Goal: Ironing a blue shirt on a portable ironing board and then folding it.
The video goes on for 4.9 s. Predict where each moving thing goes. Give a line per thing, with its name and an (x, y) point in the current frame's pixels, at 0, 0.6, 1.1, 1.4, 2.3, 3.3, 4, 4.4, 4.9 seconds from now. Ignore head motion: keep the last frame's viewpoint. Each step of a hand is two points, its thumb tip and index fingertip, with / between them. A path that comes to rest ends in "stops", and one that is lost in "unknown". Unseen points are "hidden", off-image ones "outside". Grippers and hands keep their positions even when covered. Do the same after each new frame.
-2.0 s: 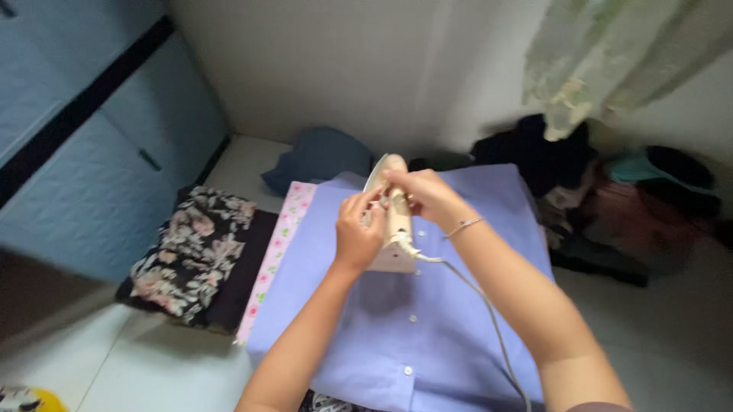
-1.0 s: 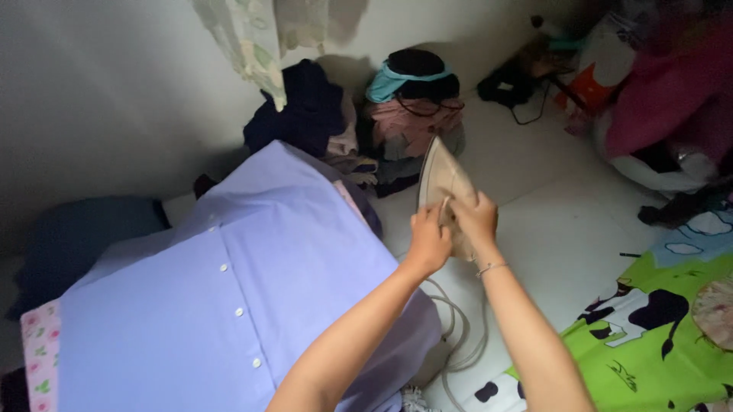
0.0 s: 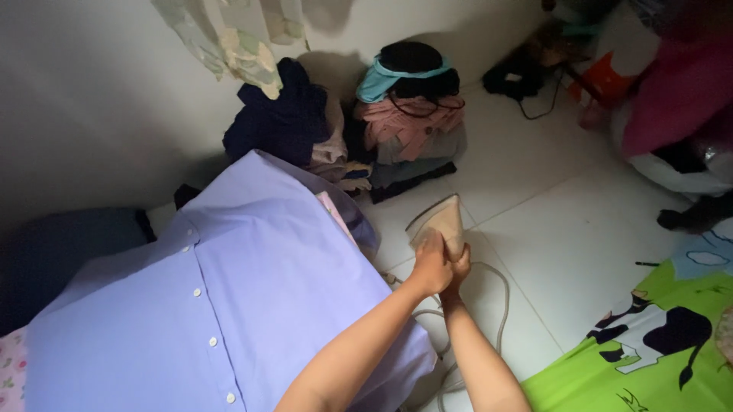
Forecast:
cream electric iron: (440, 231) (445, 235) (392, 268) stops
light blue button-up shirt: (214, 303) (214, 303) (214, 303) (219, 347) (199, 344) (171, 316) (146, 339) stops
left hand: (446, 260)/(441, 238) (430, 265)/(438, 247) (167, 296)/(165, 282) (52, 359)/(47, 346) outside (43, 297)/outside (121, 315)/(82, 299) (180, 297)/(160, 270) (175, 305)/(171, 283)
right hand: (442, 241)/(452, 240) (439, 248)/(467, 238) (310, 228)/(308, 226) (299, 228)/(284, 217) (315, 216)/(321, 215) (278, 184)/(290, 156) (215, 279)/(230, 235) (265, 239)/(269, 208) (236, 274)/(234, 257)

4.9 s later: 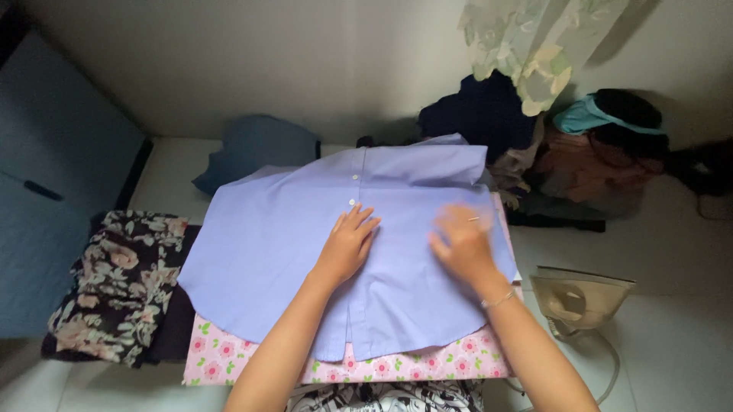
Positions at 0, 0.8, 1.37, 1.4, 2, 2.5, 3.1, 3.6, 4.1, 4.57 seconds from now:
left hand: (373, 237)/(377, 218) (331, 373)/(329, 350) (328, 335)/(325, 329) (330, 336)/(327, 330) (354, 295)/(335, 291) (350, 293)/(331, 289) (358, 306)/(344, 309) (388, 248)/(378, 217) (421, 302)/(422, 260) (430, 360)/(446, 315)
right hand: (431, 238)/(435, 223) (362, 356)/(364, 345) (338, 368)/(340, 361) (339, 370)/(341, 363) (361, 264)/(351, 258) (355, 266)/(345, 260) (358, 276)/(351, 267) (455, 248)/(473, 219) stops

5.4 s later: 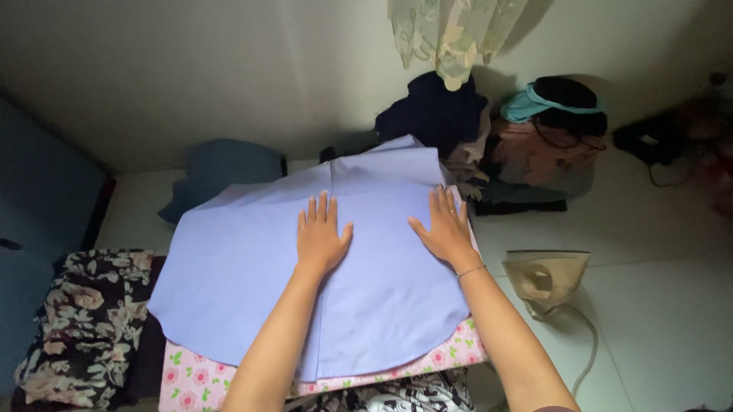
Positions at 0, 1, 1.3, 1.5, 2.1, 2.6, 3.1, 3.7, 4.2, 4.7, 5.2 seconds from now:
cream electric iron: (544, 279) (544, 279) (544, 279) (544, 279) (531, 271) (533, 251) (469, 245) (462, 241) (463, 243) (463, 239) (466, 248)
left hand: (349, 226)/(331, 198) (361, 231)/(344, 201) (399, 236)/(397, 204) (468, 260)/(475, 229) (505, 284)/(514, 261) (388, 228)/(390, 211) (347, 229)/(340, 208) stops
right hand: (411, 219)/(433, 187) (427, 222)/(448, 191) (465, 227)/(475, 204) (520, 251)/(532, 237) (524, 280)/(544, 287) (527, 224)/(544, 240) (444, 208)/(470, 221) (441, 204)/(462, 214) (442, 207)/(463, 209) (445, 201)/(465, 212) (447, 215)/(468, 219)

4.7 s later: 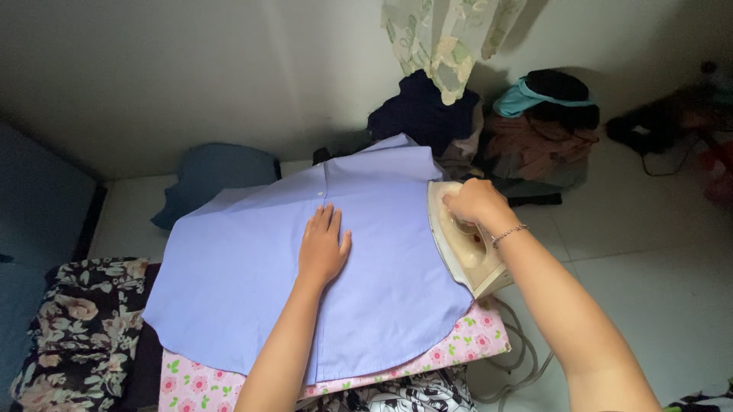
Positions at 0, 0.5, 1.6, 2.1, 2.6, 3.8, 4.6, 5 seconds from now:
cream electric iron: (464, 238) (467, 248) (436, 220) (426, 217) (407, 215) (375, 216) (377, 221) (381, 223)
left hand: (347, 232)/(336, 210) (346, 233)/(336, 211) (344, 233)/(332, 210) (339, 231)/(329, 207) (315, 232)/(313, 202) (314, 235)/(313, 204) (314, 230)/(313, 204) (288, 215)/(296, 198)
right hand: (444, 200)/(465, 210) (447, 214)/(468, 217) (419, 208)/(438, 194) (409, 208)/(425, 194) (389, 206)/(405, 192) (354, 209)/(371, 195) (357, 220)/(371, 203) (361, 223)/(375, 208)

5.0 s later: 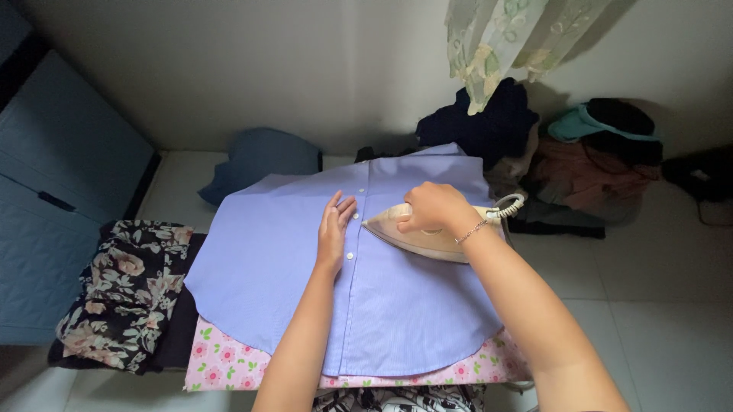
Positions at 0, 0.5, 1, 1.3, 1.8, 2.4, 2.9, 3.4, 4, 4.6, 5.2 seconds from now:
cream electric iron: (426, 230) (425, 237) (428, 252) (428, 260) (425, 273) (426, 289) (428, 304) (425, 302) (427, 247) (423, 219) (433, 266)
left hand: (332, 207)/(341, 192) (340, 207)/(348, 193) (343, 208)/(349, 194) (345, 209)/(351, 195) (347, 213)/(353, 197) (349, 214)/(354, 198) (350, 214)/(354, 199) (351, 214)/(354, 199) (347, 215)/(342, 193) (349, 214)/(343, 193) (352, 216)/(346, 196)
right hand: (404, 227)/(419, 214) (402, 237)/(418, 221) (406, 254)/(422, 239) (405, 261)/(420, 246) (401, 274)/(419, 260) (401, 297)/(417, 279) (401, 324)/(412, 299) (397, 312)/(411, 291) (398, 244)/(417, 227) (400, 211)/(415, 195) (411, 268)/(427, 251)

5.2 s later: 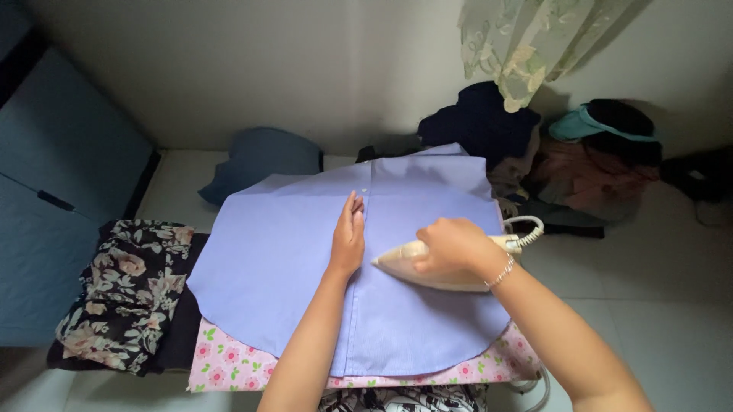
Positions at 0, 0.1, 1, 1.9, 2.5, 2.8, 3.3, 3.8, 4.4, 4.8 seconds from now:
cream electric iron: (441, 263) (445, 272) (449, 226) (498, 235) (508, 265) (515, 263) (504, 253) (481, 262) (490, 292) (480, 300)
left hand: (360, 213)/(353, 193) (359, 214)/(354, 193) (365, 216)/(360, 193) (368, 217)/(363, 195) (368, 217)/(364, 195) (369, 217)/(365, 194) (378, 224)/(373, 199) (364, 255)/(365, 231) (370, 267)/(364, 237) (372, 267)/(367, 238)
right hand: (420, 264)/(434, 248) (424, 275)/(436, 260) (429, 217)/(445, 204) (478, 210)/(503, 213) (487, 266)/(500, 250) (497, 275)/(502, 256) (485, 246)/(497, 230) (464, 261)/(475, 245) (484, 315)/(485, 291) (470, 327)/(476, 300)

